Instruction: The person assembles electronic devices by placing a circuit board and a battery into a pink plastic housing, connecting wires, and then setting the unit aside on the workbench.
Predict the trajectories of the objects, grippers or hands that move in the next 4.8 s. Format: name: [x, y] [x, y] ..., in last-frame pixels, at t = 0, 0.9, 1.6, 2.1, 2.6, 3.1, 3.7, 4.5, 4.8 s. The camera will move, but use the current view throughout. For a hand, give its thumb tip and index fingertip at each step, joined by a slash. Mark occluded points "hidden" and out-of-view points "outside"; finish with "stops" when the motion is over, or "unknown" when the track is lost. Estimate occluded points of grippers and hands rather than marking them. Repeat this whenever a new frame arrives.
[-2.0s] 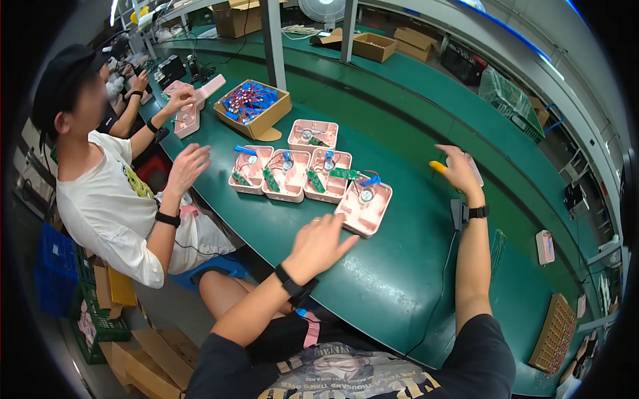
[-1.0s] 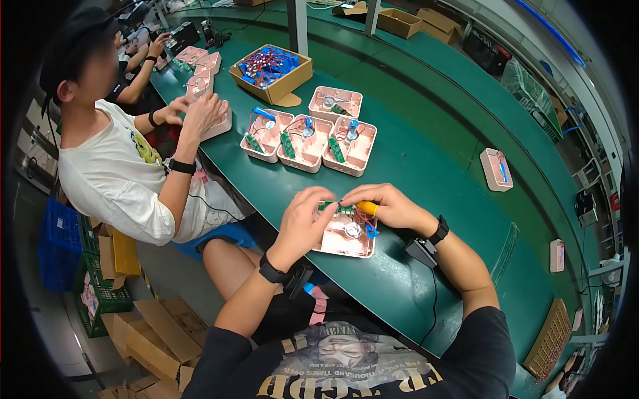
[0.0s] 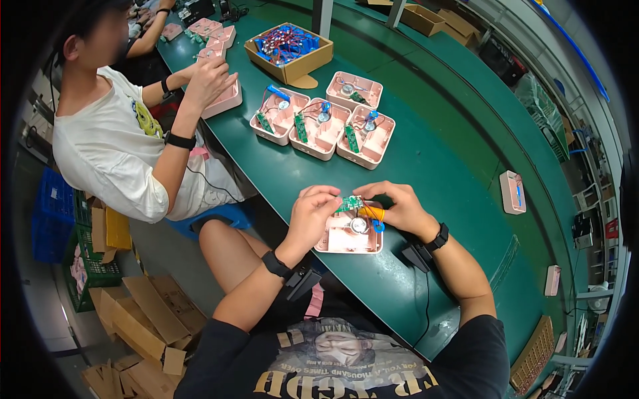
green circuit board: [348, 204] [356, 188] [340, 202] [341, 197] [336, 202] [339, 201] [348, 208] stops
blue battery: [378, 225] [387, 233] [382, 241] [379, 236] [373, 229] [365, 227] [367, 232] stops
left hand: [336, 203]/[337, 205] [332, 229]/[331, 198] [368, 254]/[364, 234] [383, 243]/[371, 227] [380, 238]/[369, 225] [328, 212]/[326, 190] [336, 220]/[337, 208] [337, 220]/[339, 215] [337, 220]/[339, 214]
right hand: [363, 212]/[360, 196] [371, 201]/[371, 192] [360, 212]/[360, 204] [359, 212]/[360, 203] [357, 212]/[356, 202] [358, 209]/[355, 200] [369, 214]/[362, 206] stops

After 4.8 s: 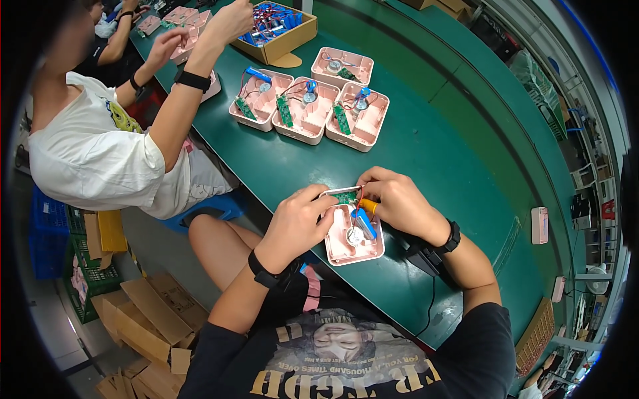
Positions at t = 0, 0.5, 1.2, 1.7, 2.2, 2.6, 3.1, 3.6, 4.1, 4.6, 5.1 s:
pink plastic housing: [352, 226] [352, 228] [351, 219] [353, 217] [345, 212] [340, 206] [343, 202] [342, 198] [341, 197] [337, 201] [338, 204]
green circuit board: [343, 199] [342, 199] [334, 195] [332, 193] [323, 193] [315, 184] [318, 181] [319, 180] [314, 179] stops
blue battery: [364, 223] [365, 224] [358, 209] [388, 172] [367, 176] hidden hidden hidden hidden hidden hidden
left hand: [331, 211]/[333, 204] [332, 210]/[333, 204] [327, 208]/[325, 206] [326, 209]/[323, 204] [318, 209]/[315, 205] [312, 203]/[309, 201] [315, 198]/[312, 195] [319, 198]/[316, 194] [316, 199]/[313, 195] [310, 200]/[309, 197] [309, 201]/[308, 199]
right hand: [366, 203]/[362, 196] [366, 204]/[363, 197] [361, 214]/[361, 202] [387, 183]/[383, 175] [384, 197]/[375, 191] [366, 222]/[357, 214] [383, 209]/[374, 210] [356, 207]/[348, 186] [374, 178]/[362, 171] [370, 204]/[364, 209] [378, 210]/[369, 215]

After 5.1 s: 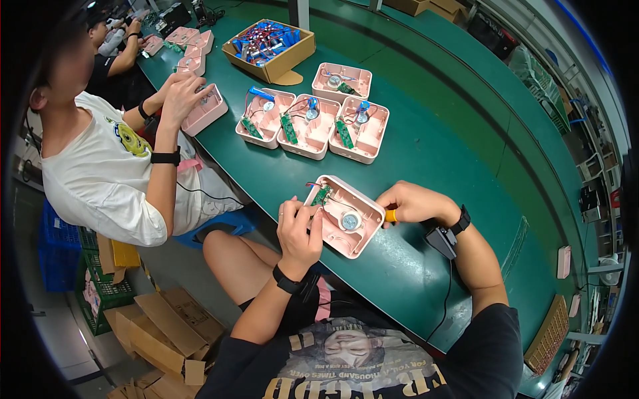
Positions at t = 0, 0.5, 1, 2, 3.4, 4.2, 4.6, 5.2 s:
pink plastic housing: [344, 216] [347, 268] [352, 235] [272, 208] [458, 197] [506, 170] stops
pink plastic housing: [359, 130] [359, 130] [359, 130] [359, 130] [359, 130] [335, 211] [336, 213] [330, 219]
green circuit board: [321, 197] [335, 231] [329, 206] [303, 198] hidden hidden hidden hidden
blue battery: hidden [332, 213] [357, 204] hidden [470, 193] [519, 170] stops
green circuit board: [344, 134] [344, 134] [344, 134] [344, 134] [344, 134] [323, 190] [336, 191] [333, 199]
blue battery: [363, 107] [363, 107] [363, 107] [363, 107] [363, 107] [353, 211] [376, 173] [363, 195]
left hand: [316, 215]/[315, 213] [322, 243]/[322, 235] [327, 218]/[322, 219] [302, 211]/[295, 211] [353, 187]/[350, 158] [313, 214]/[309, 197] [317, 193]/[318, 185] [313, 216]/[307, 194]
right hand: [384, 221]/[376, 225] [345, 207]/[328, 201] [366, 214]/[358, 199] [324, 190]/[321, 184] [445, 222]/[464, 190] [359, 220]/[350, 196] [371, 191]/[364, 176] [363, 214]/[353, 201]

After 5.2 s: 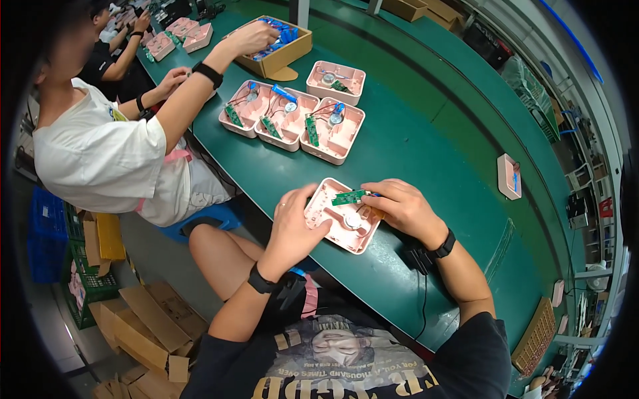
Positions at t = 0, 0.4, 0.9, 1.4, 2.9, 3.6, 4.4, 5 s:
pink plastic housing: [343, 215] [357, 237] [360, 243] [362, 240] [364, 239] [317, 209] [286, 191] [285, 191]
green circuit board: [348, 198] [345, 211] [345, 219] [345, 213] [343, 216] [297, 194] [270, 180] [276, 184]
blue battery: [374, 195] [381, 191] [390, 187] stops
left hand: [326, 212]/[320, 191] [337, 228]/[341, 201] [341, 229]/[343, 217] [338, 229]/[341, 220] [336, 230]/[336, 224] [290, 212]/[288, 213] [266, 198]/[264, 199] [277, 199]/[273, 199]
right hand: [374, 212]/[366, 199] [369, 213]/[365, 203] [368, 220]/[359, 213] [364, 216]/[358, 210] [369, 218]/[366, 206] [351, 223]/[343, 213] [329, 205]/[325, 208] [312, 198]/[305, 185]

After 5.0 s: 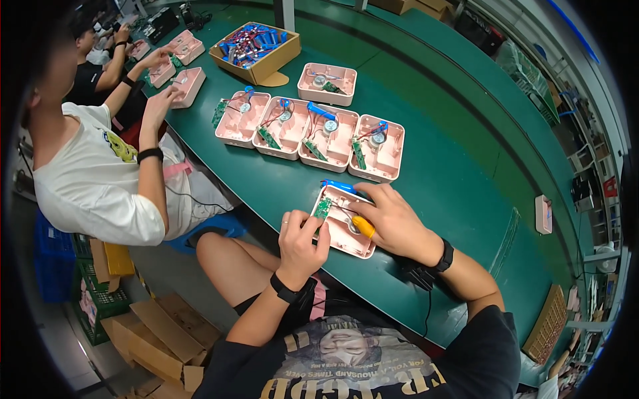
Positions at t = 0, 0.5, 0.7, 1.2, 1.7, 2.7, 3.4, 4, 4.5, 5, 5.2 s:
pink plastic housing: [344, 221] [341, 234] [334, 244] [304, 243] [277, 251] [447, 188] [528, 166] stops
pink plastic housing: [376, 149] [376, 149] [376, 149] [376, 149] [376, 149] [376, 149] [346, 219] [343, 223] [348, 228] stops
green circuit board: [323, 208] [323, 218] [319, 221] [319, 221] [320, 223] hidden hidden hidden hidden hidden hidden
blue battery: [339, 187] [339, 187] [335, 188] [340, 225] [330, 230] [461, 181] [534, 171] stops
green circuit board: [358, 155] [358, 155] [358, 155] [358, 155] [358, 155] [358, 155] [324, 202] [331, 203] [339, 212] [350, 184] [346, 203]
blue battery: [381, 128] [381, 128] [381, 128] [381, 128] [381, 128] [381, 128] [365, 209] [372, 182] [396, 178] [376, 184] [397, 177]
left hand: [324, 224]/[321, 224] [322, 231]/[319, 230] [316, 236]/[314, 234] [320, 233]/[315, 235] [320, 234]/[316, 234] [374, 200]/[364, 174] [319, 235]/[309, 211] [324, 205]/[318, 203] [331, 207]/[329, 204] [321, 234]/[313, 198] [324, 224]/[321, 195]
right hand: [362, 221]/[354, 208] [368, 218]/[361, 208] [351, 198]/[345, 187] [356, 235]/[341, 211] [361, 231]/[343, 210] [456, 201]/[470, 172] [444, 167]/[444, 153] [374, 201]/[362, 184] [359, 214]/[350, 205] [368, 197]/[366, 187] [364, 205]/[361, 196]

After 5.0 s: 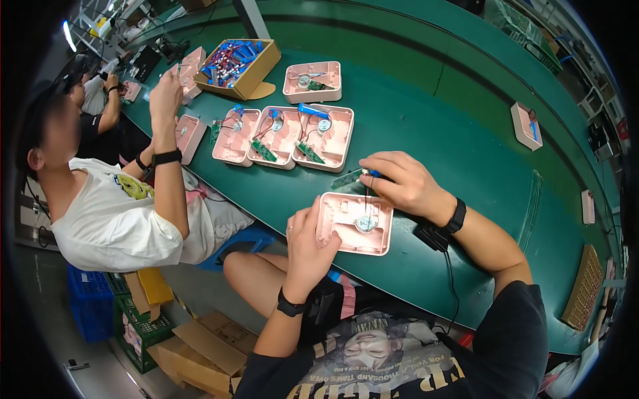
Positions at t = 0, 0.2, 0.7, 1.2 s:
pink plastic housing: [355, 223] [359, 221] [355, 219] [360, 236]
green circuit board: [347, 180] [348, 198] [357, 197] [344, 210]
blue battery: [375, 174] [397, 161] [376, 177] [393, 163]
left hand: [334, 233]/[320, 199] [336, 222]/[328, 194] [333, 218]/[326, 193] [339, 225]/[335, 196]
right hand: [371, 187]/[366, 179] [370, 196]/[364, 188] [376, 196]/[373, 188] [370, 207]/[364, 202]

